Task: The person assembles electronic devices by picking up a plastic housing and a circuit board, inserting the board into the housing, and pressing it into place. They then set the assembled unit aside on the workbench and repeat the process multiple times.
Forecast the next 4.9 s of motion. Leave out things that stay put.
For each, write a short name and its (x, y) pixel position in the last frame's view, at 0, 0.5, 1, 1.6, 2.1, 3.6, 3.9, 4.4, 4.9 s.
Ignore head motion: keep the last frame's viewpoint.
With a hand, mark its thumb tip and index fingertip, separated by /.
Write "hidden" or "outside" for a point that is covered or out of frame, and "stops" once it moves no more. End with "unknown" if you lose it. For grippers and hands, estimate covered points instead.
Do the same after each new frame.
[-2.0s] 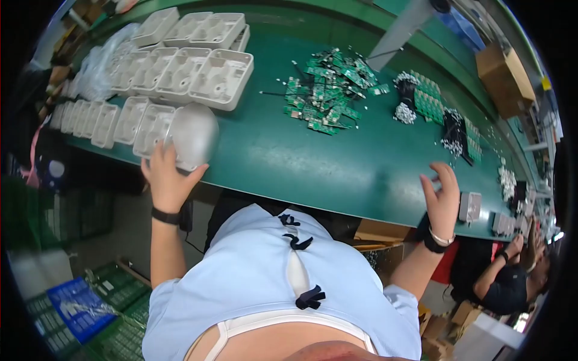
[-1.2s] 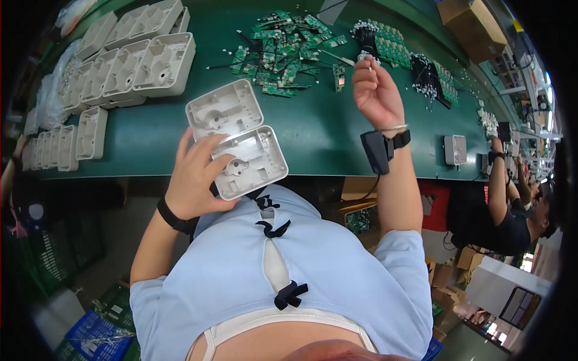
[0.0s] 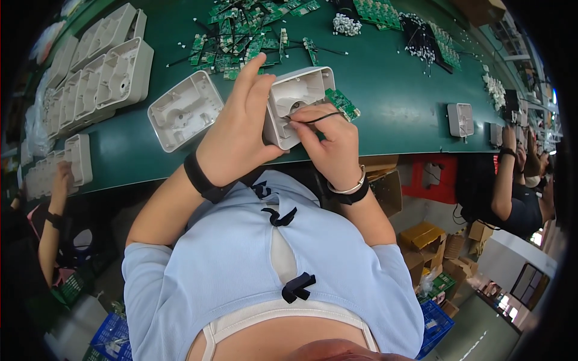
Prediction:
white plastic housing: (299, 105) (301, 103) (300, 101) (299, 102) (298, 109) (308, 118) (399, 119) (441, 116) (447, 111)
white plastic housing: (185, 110) (185, 110) (185, 110) (185, 110) (185, 110) (185, 110) (185, 110) (193, 111) (289, 119)
green circuit board with wire: (342, 104) (341, 100) (341, 86) (339, 81) hidden (310, 162) (387, 151) (445, 145) (446, 140)
left hand: (275, 141)/(273, 74) (281, 138)/(280, 73) (275, 140)/(273, 69) (275, 143)/(274, 71) (274, 143)/(274, 70) (280, 161)/(273, 82) (200, 153)/(194, 109) (176, 152)/(175, 142) (252, 151)/(262, 145)
right hand: (299, 124)/(296, 116) (295, 121)/(296, 114) (340, 120)/(346, 107) (342, 114)/(333, 98) (324, 151)/(311, 137) (306, 158)/(303, 149) (404, 150)/(399, 143) (446, 139)/(444, 132) (403, 97)/(403, 83)

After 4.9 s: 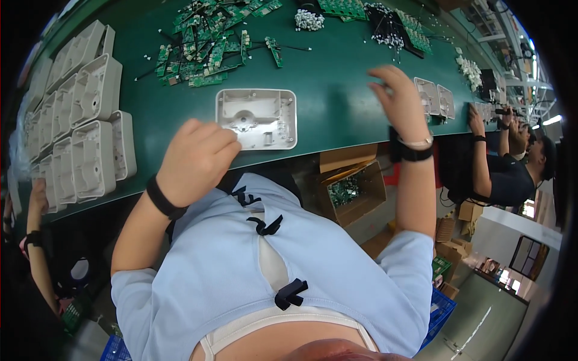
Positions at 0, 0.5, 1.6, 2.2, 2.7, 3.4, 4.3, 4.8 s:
white plastic housing: (256, 119) (261, 115) (249, 119) (247, 114) (247, 117) (245, 116) (241, 114) (237, 115)
green circuit board with wire: (274, 51) (274, 51) (303, 75) (301, 99) (255, 108) (252, 97) (250, 151) (236, 158)
left hand: (223, 155)/(232, 149) (230, 154)/(234, 101) (237, 159)/(218, 93) (243, 160)/(222, 87) (240, 161)/(222, 85) (235, 155)/(222, 83) (233, 159)/(217, 85) (233, 158)/(210, 88)
right hand: (374, 85)/(373, 72) (302, 56)/(303, 48) (329, 75)/(318, 70) (271, 128)/(263, 121) (267, 140)/(253, 134) (257, 131)/(252, 124) (269, 157)/(255, 152) (256, 161)/(253, 150)

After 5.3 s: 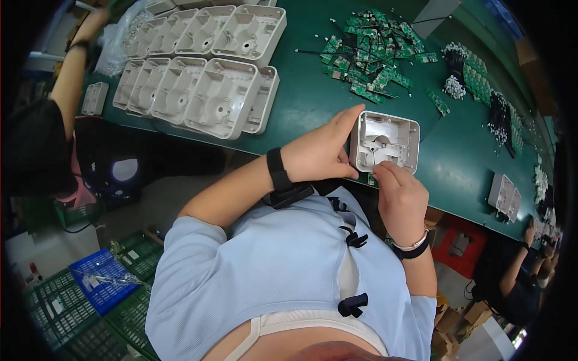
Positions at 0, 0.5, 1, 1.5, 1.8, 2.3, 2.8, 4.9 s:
white plastic housing: (386, 143) (481, 189) (490, 184) (503, 190) stops
white plastic housing: (221, 97) (221, 97) (226, 117) (362, 165) (369, 169) (392, 171) (424, 173) (436, 174)
white plastic housing: (178, 88) (178, 88) (189, 90) (348, 95) (359, 105) (363, 102) (352, 103) (352, 103)
green circuit board with wire: (372, 179) (462, 213) (479, 204) (490, 207) (497, 209) stops
green circuit board with wire: (438, 102) (438, 102) (438, 102) (438, 102) (438, 102) (471, 188) (455, 204) (437, 189)
left hand: (353, 177)/(361, 111) (224, 133)/(191, 94) (225, 151)/(196, 120) (321, 190)/(333, 151) (335, 188)/(347, 156) (353, 189)/(373, 159) (382, 185)/(415, 161) (390, 182)/(429, 135)
right hand: (383, 180)/(378, 168) (465, 212)/(465, 204) (482, 202)/(484, 196) (481, 175)/(483, 173) (417, 124)/(423, 131) (459, 171)/(458, 163) (417, 188)/(422, 183) (434, 204)/(438, 189)

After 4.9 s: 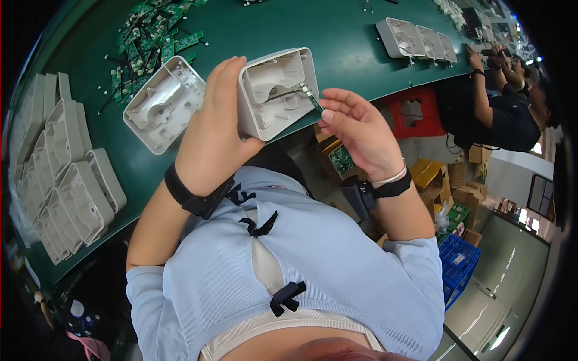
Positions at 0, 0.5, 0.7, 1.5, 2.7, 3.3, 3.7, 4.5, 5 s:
white plastic housing: (278, 93) (279, 92) (278, 90) (277, 93) (365, 39) stops
white plastic housing: (165, 105) (165, 105) (165, 105) (165, 105) (176, 133) (181, 143) (182, 143) (182, 141) (186, 140)
green circuit board with wire: (312, 98) (305, 119) (291, 135) (283, 142) hidden hidden hidden hidden (364, 77)
green circuit board with wire: hidden hidden hidden hidden hidden hidden (225, 21) (225, 50) (220, 67)
left hand: (254, 136)/(244, 62) (260, 138)/(241, 64) (260, 136)/(240, 64) (262, 133)/(239, 61) (171, 181)/(125, 126) (176, 190)/(133, 138) (178, 187)/(136, 138) (185, 186)/(134, 143) (192, 184)/(134, 145)
right hand: (324, 113)/(321, 93) (310, 133)/(295, 117) (306, 135)/(291, 123) (286, 137)/(281, 120) (361, 58)/(357, 47) (195, 9)/(201, 8) (227, 21)/(218, 28) (190, 8)/(177, 17) (239, 63)/(224, 62)

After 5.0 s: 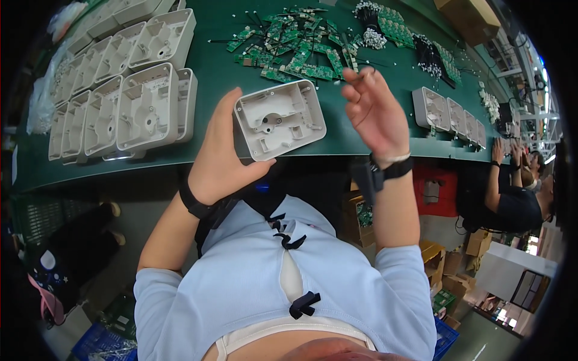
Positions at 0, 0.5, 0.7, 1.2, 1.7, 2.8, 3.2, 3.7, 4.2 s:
white plastic housing: (280, 119) (287, 121) (287, 122) (283, 123) (283, 121) (277, 118) (273, 118) (382, 97) (396, 95)
green circuit board with wire: (350, 77) (333, 110) (337, 112) (325, 116) (309, 109) (289, 159) (282, 163) (396, 134) (403, 131)
left hand: (266, 160)/(239, 92) (274, 162)/(257, 84) (276, 163)/(262, 86) (276, 164)/(261, 94) (273, 163)/(258, 92) (275, 163)/(242, 94) (268, 166)/(234, 101) (187, 144)/(163, 125) (172, 147)/(166, 140)
right hand: (365, 82)/(355, 75) (295, 136)/(296, 130) (295, 133)/(295, 127) (293, 141)/(293, 139) (295, 146)/(291, 138) (294, 167)/(296, 153) (291, 159)/(284, 151) (401, 133)/(398, 126) (412, 114)/(410, 106)

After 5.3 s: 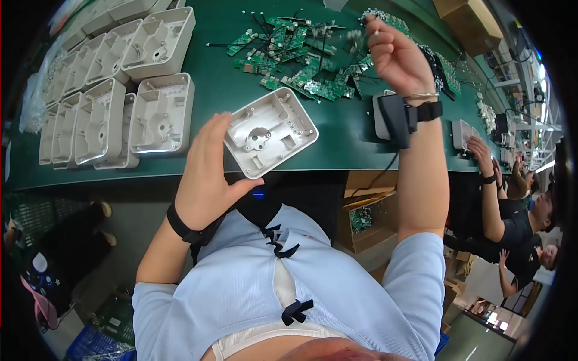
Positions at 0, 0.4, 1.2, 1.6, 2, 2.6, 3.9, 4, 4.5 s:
white plastic housing: (270, 132) (268, 134) (258, 128) (258, 129) (260, 130) (258, 129) (295, 138) (326, 135) (384, 123)
green circuit board with wire: (341, 36) (336, 52) (322, 97) (303, 101) (283, 110) (298, 132) (297, 189) (324, 181) (378, 157)
left hand: (251, 180)/(231, 114) (258, 181)/(222, 111) (254, 176)/(221, 108) (253, 176)/(224, 108) (254, 175)/(227, 112) (251, 177)/(223, 109) (251, 191)/(222, 115) (233, 188)/(206, 120) (175, 153)/(165, 140)
right hand: (371, 29)/(353, 25) (370, 16)/(354, 13) (287, 139)/(290, 129) (279, 147)/(278, 140) (273, 155)/(267, 149) (304, 148)/(303, 138) (299, 184)/(301, 175) (321, 178)/(325, 169) (378, 154)/(383, 149)

